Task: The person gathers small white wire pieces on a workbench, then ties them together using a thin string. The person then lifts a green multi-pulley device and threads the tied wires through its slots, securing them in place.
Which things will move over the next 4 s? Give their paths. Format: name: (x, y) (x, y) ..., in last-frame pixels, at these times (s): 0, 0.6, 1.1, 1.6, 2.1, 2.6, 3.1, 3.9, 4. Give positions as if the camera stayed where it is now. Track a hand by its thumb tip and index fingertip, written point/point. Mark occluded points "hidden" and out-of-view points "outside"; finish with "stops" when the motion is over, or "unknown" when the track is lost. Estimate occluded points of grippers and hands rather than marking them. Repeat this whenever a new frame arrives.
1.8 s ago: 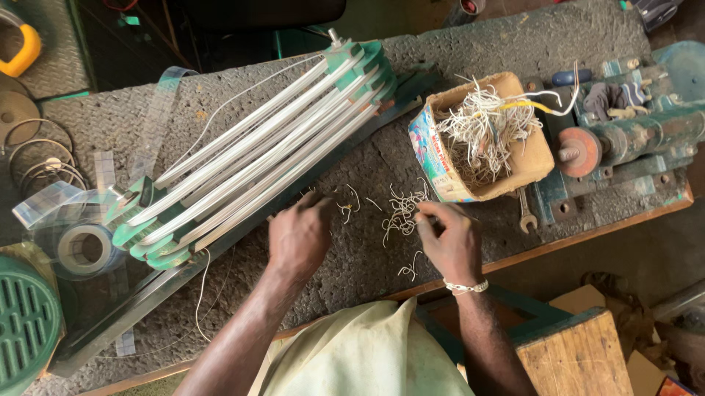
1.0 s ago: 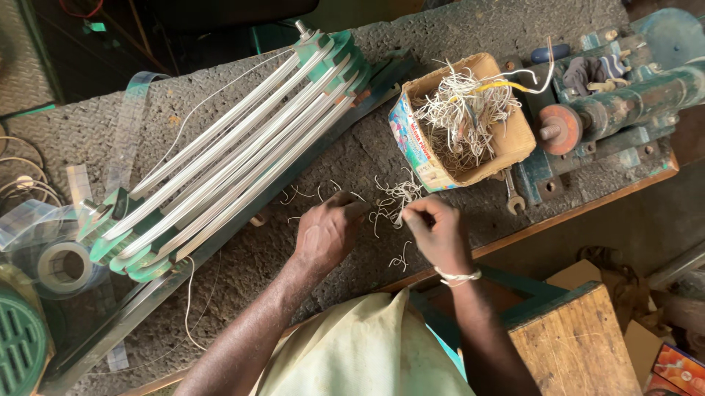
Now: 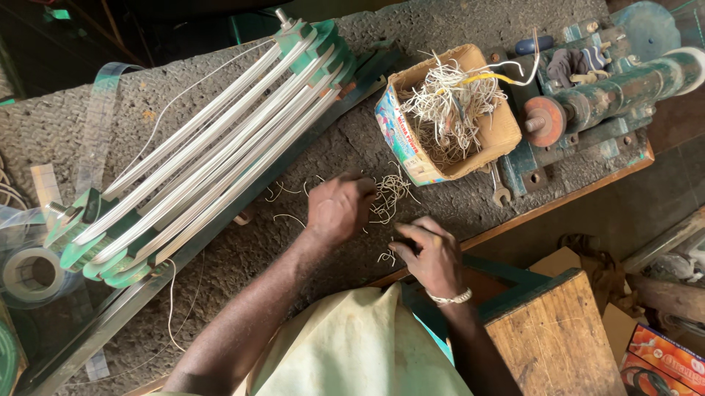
small tangle of white wire pieces: (389, 196) (388, 196) (381, 198) (386, 202) (367, 208) (392, 204) (376, 212) stops
left hand: (373, 196)/(372, 196) (355, 194)/(357, 197) (365, 188)/(360, 189) (350, 175)/(353, 172) (343, 176)/(351, 177) (346, 233)/(342, 241) (322, 216)/(324, 225) (332, 216)/(342, 224) (328, 217)/(341, 219)
right hand: (395, 245)/(400, 227) (405, 199)/(402, 203) (392, 203)/(394, 199) (399, 197)/(399, 196) (376, 188)/(379, 184) (413, 210)/(412, 205) (413, 218)/(407, 206) (407, 185)/(408, 185) (407, 187)/(409, 188)

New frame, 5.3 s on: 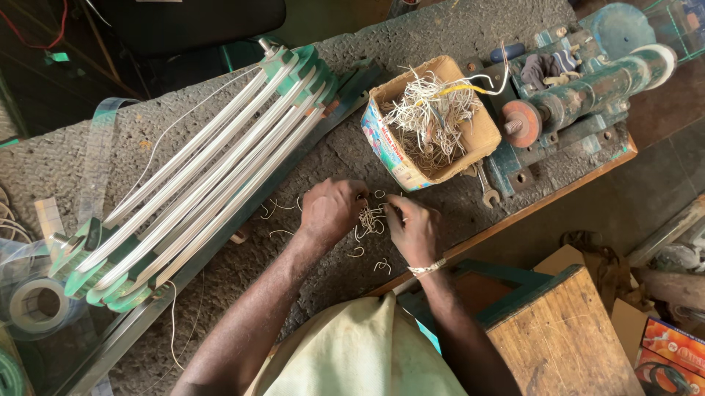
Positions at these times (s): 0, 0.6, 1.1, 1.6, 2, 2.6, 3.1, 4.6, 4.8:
small tangle of white wire pieces: (370, 218) (367, 216) (363, 217) (362, 215) (357, 210) (353, 209) (367, 214) (352, 200) (352, 200)
left hand: (365, 200)/(366, 195) (353, 200)/(345, 206) (344, 191)/(337, 200) (338, 197)/(328, 196) (337, 190)/(332, 197) (322, 189)/(314, 188) (375, 200)/(377, 197) (343, 219)/(343, 206) (355, 225)/(356, 219)
right hand: (390, 204)/(390, 193) (424, 210)/(427, 214) (388, 218)/(387, 212) (388, 206)/(387, 201) (397, 204)/(397, 195) (373, 194)/(377, 190) (389, 204)/(389, 197) (372, 223)/(376, 217) (380, 226)/(383, 223)

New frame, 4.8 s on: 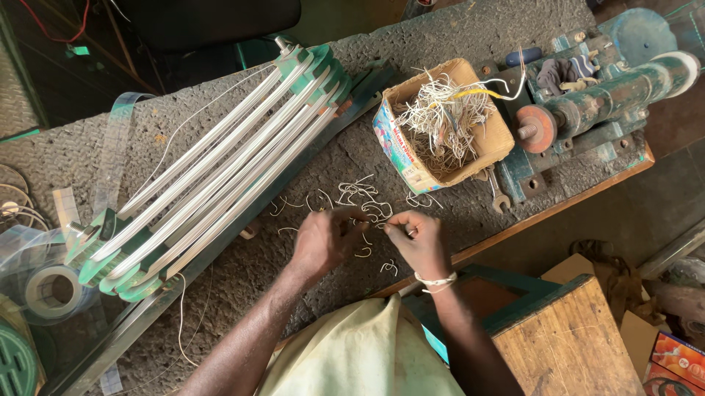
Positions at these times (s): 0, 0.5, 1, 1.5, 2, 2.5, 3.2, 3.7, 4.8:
small tangle of white wire pieces: (362, 200) (362, 200) (362, 200) (362, 200) (362, 200) (362, 200) (362, 200) (365, 202) (380, 199)
left hand: (363, 226)/(364, 220) (371, 233)/(369, 235) (340, 205)/(341, 203) (347, 216)/(345, 201) (359, 235)/(358, 236) (362, 210)/(362, 208) (347, 198)/(346, 186) (344, 195)/(342, 196) (372, 217)/(368, 220)
right hand: (387, 228)/(390, 225) (393, 237)/(394, 238) (431, 230)/(419, 237) (360, 217)/(362, 210) (368, 239)/(372, 237) (429, 213)/(416, 214) (391, 220)/(391, 207) (426, 220)/(410, 223) (393, 203)/(392, 202)

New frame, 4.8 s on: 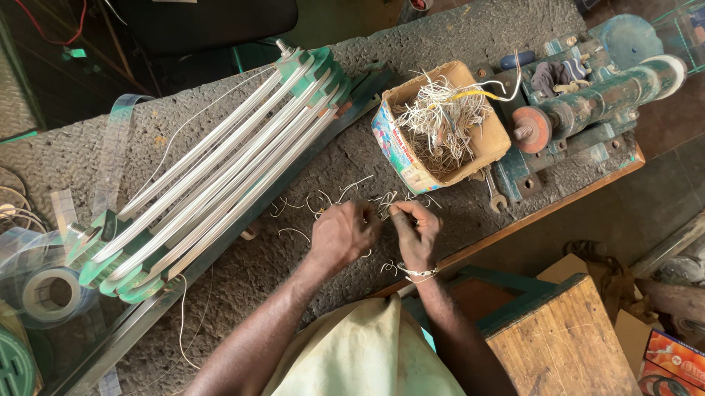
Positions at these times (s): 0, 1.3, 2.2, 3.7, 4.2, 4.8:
small tangle of white wire pieces: (380, 201) (360, 201) (360, 201) (354, 212) (366, 208) (366, 213)
left hand: (372, 219)/(367, 223) (375, 257)/(380, 251) (354, 293)/(366, 238) (314, 251)/(314, 247) (340, 271)/(332, 272) (347, 279)/(343, 274)
right hand: (392, 205)/(392, 204) (386, 259)/(392, 255) (354, 229)/(336, 229) (356, 196)/(355, 193) (370, 186)/(370, 185) (379, 199)/(378, 194)

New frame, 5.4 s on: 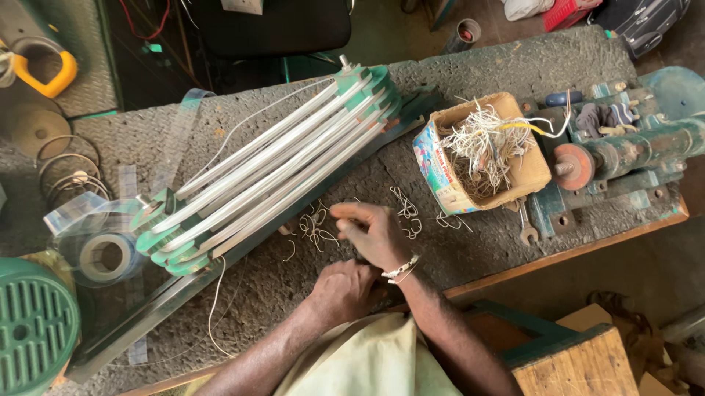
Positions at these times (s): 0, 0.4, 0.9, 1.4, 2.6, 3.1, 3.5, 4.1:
small tangle of white wire pieces: (407, 213) (407, 213) (409, 223) (404, 242) (406, 239) (410, 245) (513, 186) hidden
left hand: (385, 293)/(367, 279) (384, 289)/(371, 269) (379, 237)/(378, 216) (376, 244)/(393, 222) (462, 178)/(473, 155) (385, 246)/(387, 234) (410, 291)/(410, 224) (380, 266)/(403, 259)
right hand: (345, 219)/(339, 210) (349, 222)/(352, 211) (425, 214)/(418, 200) (440, 257)/(421, 247) (388, 250)/(391, 239) (410, 223)/(411, 220) (516, 163)/(511, 161) (427, 242)/(426, 238)

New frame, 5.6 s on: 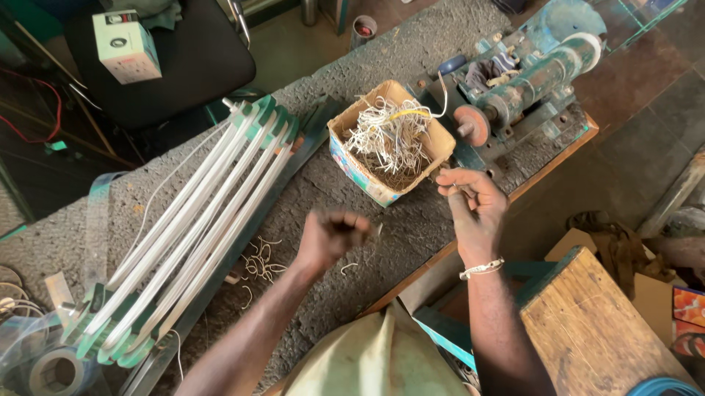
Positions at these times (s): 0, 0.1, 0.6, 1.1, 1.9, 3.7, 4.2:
small cardboard box of wire scraps: (391, 143) (391, 143) (391, 143) (391, 143) (386, 154) outside hidden
left hand: (361, 227)/(370, 225) (381, 197)/(385, 192) (376, 156)/(385, 143) (354, 143)/(342, 113) (366, 143)/(369, 138) unknown
right hand: (451, 183)/(448, 177) (453, 185)/(450, 180) (351, 261)/(345, 251) (411, 175)/(411, 175) (400, 156)/(404, 153) outside unknown

